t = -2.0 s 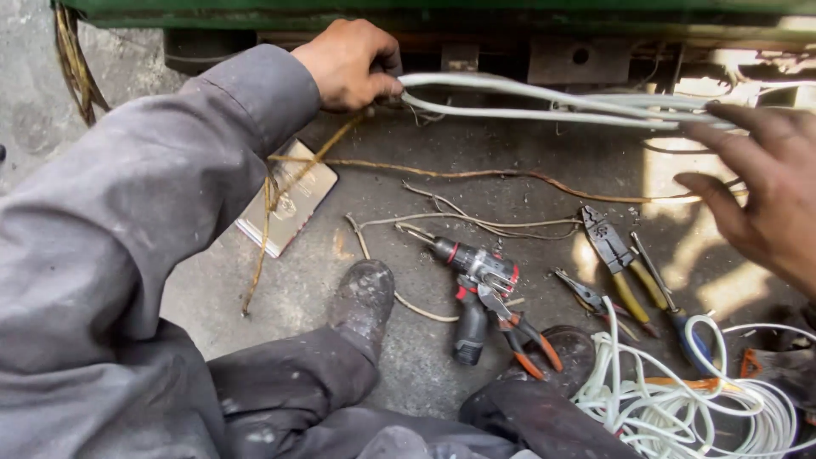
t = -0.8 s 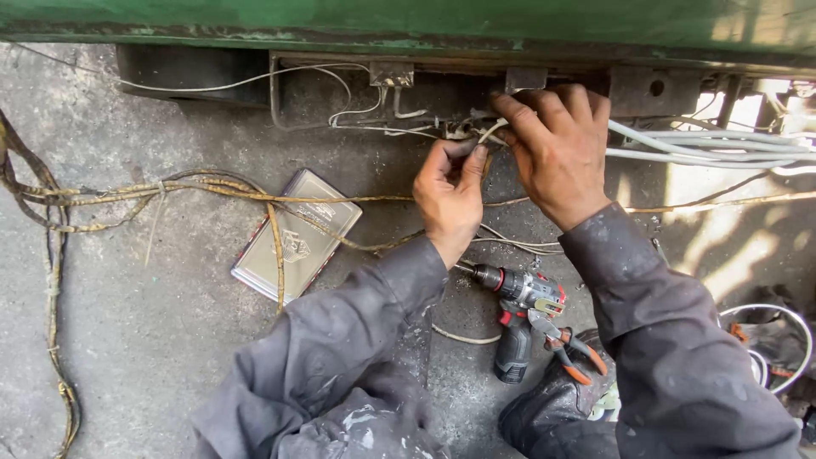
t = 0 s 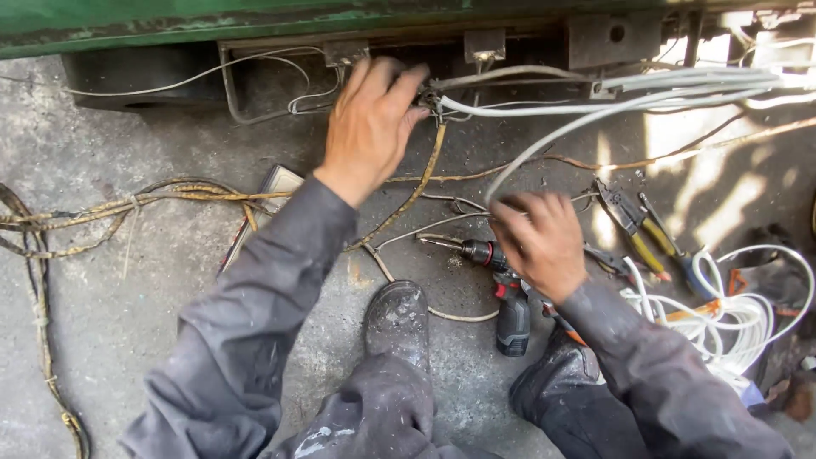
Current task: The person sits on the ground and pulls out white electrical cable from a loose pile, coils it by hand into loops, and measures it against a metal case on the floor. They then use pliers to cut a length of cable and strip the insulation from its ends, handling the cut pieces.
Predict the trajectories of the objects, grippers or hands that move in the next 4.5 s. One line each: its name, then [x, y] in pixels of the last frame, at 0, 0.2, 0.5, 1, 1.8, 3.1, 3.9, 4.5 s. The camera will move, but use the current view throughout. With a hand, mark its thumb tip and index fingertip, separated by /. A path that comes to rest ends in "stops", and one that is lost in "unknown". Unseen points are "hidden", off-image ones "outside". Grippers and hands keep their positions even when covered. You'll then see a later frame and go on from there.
cordless drill: [513, 280] [513, 280] [513, 280] [528, 267] [526, 263] [461, 244] [442, 246] [434, 250]
orange-handled cutting pliers: [565, 326] [565, 326] [565, 326] [595, 325] [578, 325] stops
long gray-beige cable sleeve: [510, 71] [527, 62] [525, 56] [508, 46] hidden [517, 39] [517, 39] [517, 48]
left hand: [419, 103]/[414, 76] [440, 83]/[429, 71] [430, 78]/[425, 69] [427, 70]/[420, 63] [422, 62]/[410, 60] [447, 158]/[452, 154] [443, 142]/[449, 146] [447, 83]/[438, 61]
right hand: [497, 226]/[504, 206] [529, 300]/[558, 287] [499, 324]/[535, 289] [507, 302]/[568, 292] [505, 301]/[544, 289] [452, 251]/[430, 251] [431, 248]/[414, 237] [418, 247]/[405, 240]

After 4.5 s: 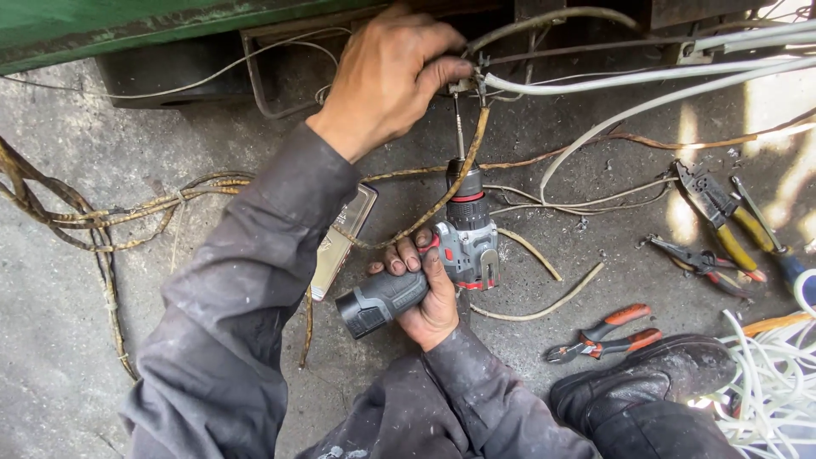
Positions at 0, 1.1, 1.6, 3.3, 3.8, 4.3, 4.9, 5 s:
cordless drill: [456, 252] [552, 301] [541, 310] stops
long thin off-white wire: hidden hidden hidden hidden [432, 386] [454, 372] [486, 353] [496, 334]
long gray-beige cable sleeve: [555, 15] [631, 109] [609, 36] hidden [789, 376] [757, 290] stops
left hand: [468, 69]/[457, 43] [514, 237]/[520, 235] [489, 78]/[486, 53] unknown
right hand: [437, 254]/[423, 246] [533, 339]/[535, 330] [550, 391]/[566, 362] unknown

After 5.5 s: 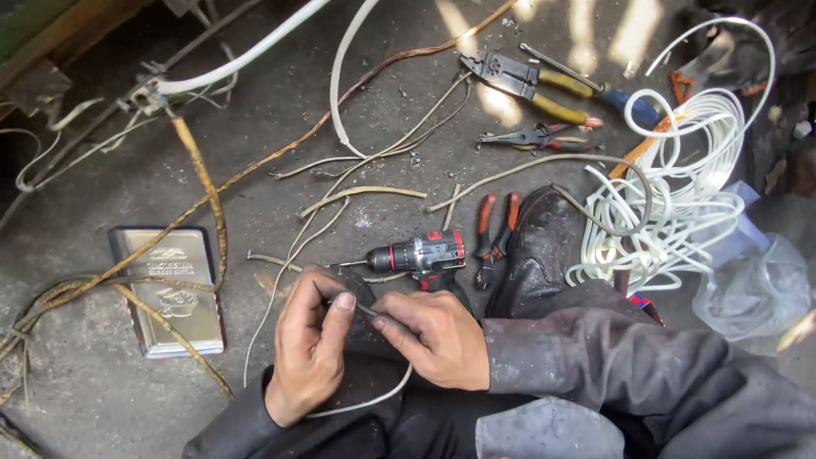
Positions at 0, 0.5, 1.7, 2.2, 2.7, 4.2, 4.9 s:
long thin off-white wire: [405, 377] [377, 353] [467, 218] [399, 190] [331, 244] [320, 236] [289, 277]
left hand: [324, 294]/[325, 295] [357, 291]/[343, 254] [329, 351]/[327, 335] [326, 324]/[331, 330] [187, 321]/[233, 322] [212, 294]/[238, 285] [298, 269]/[304, 256]
right hand: [384, 335]/[385, 326] [419, 290]/[408, 288] [572, 93]/[579, 84] [544, 157]/[541, 122] [440, 249]/[430, 237] [487, 245]/[476, 241] [403, 346]/[399, 333]

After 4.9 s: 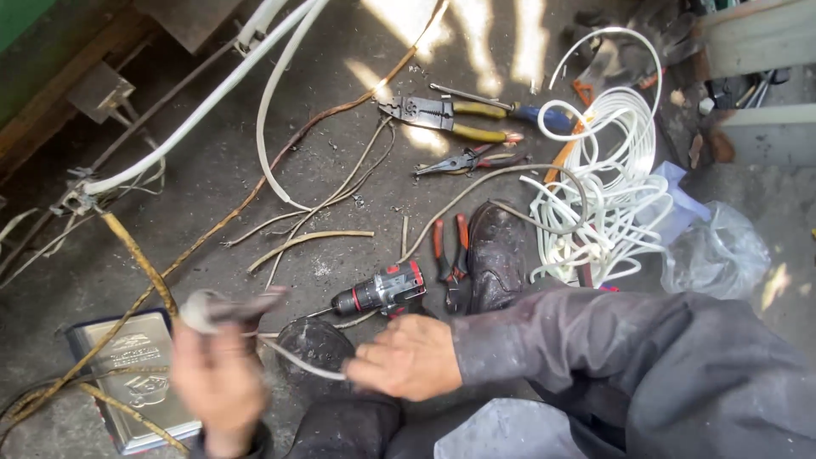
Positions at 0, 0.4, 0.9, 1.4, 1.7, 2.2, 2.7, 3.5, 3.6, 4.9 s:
long thin off-white wire: [242, 325] [289, 299] [293, 321] [328, 326] [338, 328] [329, 365] [348, 335] [352, 312] [346, 317] hidden
left hand: [247, 315]/[255, 301] [237, 307]/[264, 319] [280, 318]/[315, 318] [333, 328]/[343, 324] [320, 319]/[317, 320] [321, 335]/[350, 361] [325, 331]/[344, 325] [303, 339]/[329, 330] [311, 338]/[329, 324] [307, 299]/[309, 286]
right hand: [373, 369]/[367, 357] [367, 346]/[370, 329] [346, 348]/[336, 333] [323, 294]/[327, 286] [326, 281]/[325, 272] [348, 343]/[320, 335] [351, 316]/[332, 300] [353, 271]/[352, 269] [352, 277]/[350, 273] [367, 199]/[337, 180]

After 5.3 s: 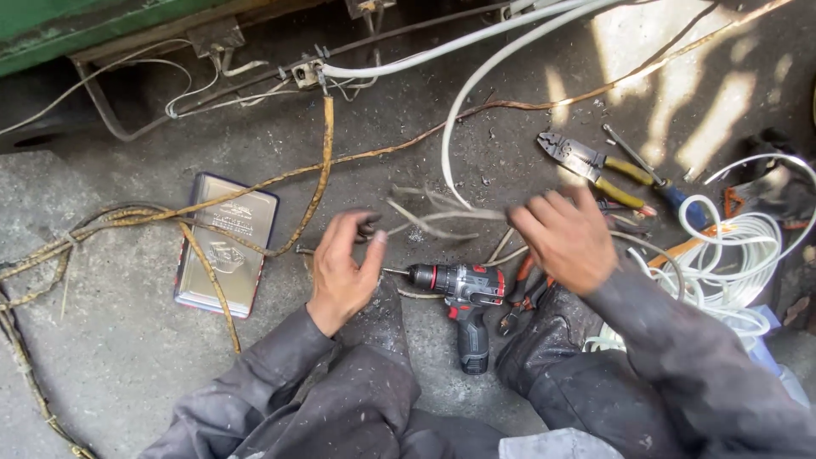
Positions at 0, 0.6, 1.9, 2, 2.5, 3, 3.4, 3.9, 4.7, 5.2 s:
bunch of thin gray wires: [472, 215] [492, 230] [416, 227] [424, 219] [438, 195] [439, 260] [401, 223] [411, 243] [417, 262] [408, 268]
left hand: [383, 237]/[377, 220] [416, 236]/[425, 218] [383, 226]/[398, 236] [386, 229]/[396, 246] [391, 223]/[394, 240] [409, 263]/[410, 281] [330, 232]/[343, 264] [408, 261]/[411, 239] [420, 282]/[427, 268] [378, 249]/[401, 268]
right hand: [524, 226]/[514, 209] [557, 239]/[559, 235] [409, 257]/[393, 245] [407, 268]/[392, 253] [473, 236]/[467, 224] [439, 264]/[427, 241] [444, 259]/[448, 242] [428, 299]/[432, 290] [425, 258]/[436, 240] [432, 243]/[420, 221]

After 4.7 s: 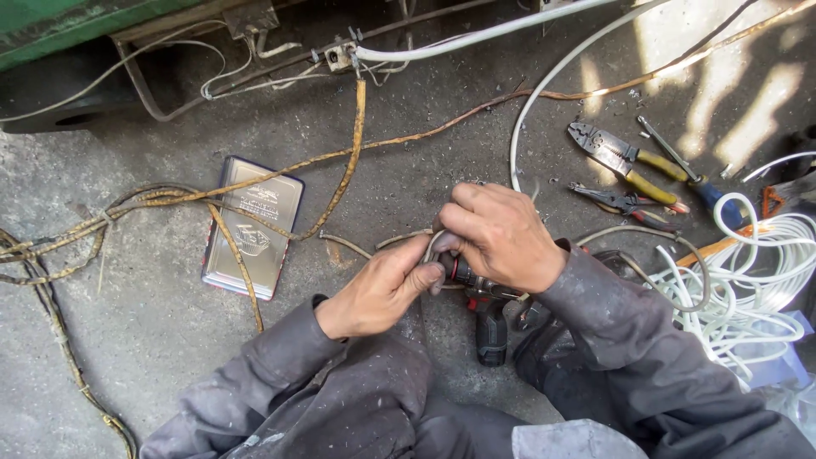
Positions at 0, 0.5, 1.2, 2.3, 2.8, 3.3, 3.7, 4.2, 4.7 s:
bunch of thin gray wires: [437, 249] [429, 254] [428, 241] [436, 272] [447, 291] [459, 278] [449, 255] [447, 263] [445, 249]
left hand: [440, 269]/[446, 256] [397, 234]/[420, 254] [417, 259]/[421, 258] [429, 260]/[438, 279] [447, 285]/[450, 281] [459, 277]/[468, 279] [440, 249]/[440, 252] [439, 257]/[439, 240] [434, 249]/[427, 233]
right hand: [444, 245]/[457, 227] [453, 230]/[442, 207] [436, 252]/[435, 238] [438, 311]/[405, 303] [447, 239]/[447, 227] [619, 152]/[588, 139] [455, 270]/[464, 233] [482, 219]/[491, 210] [459, 252]/[473, 203]

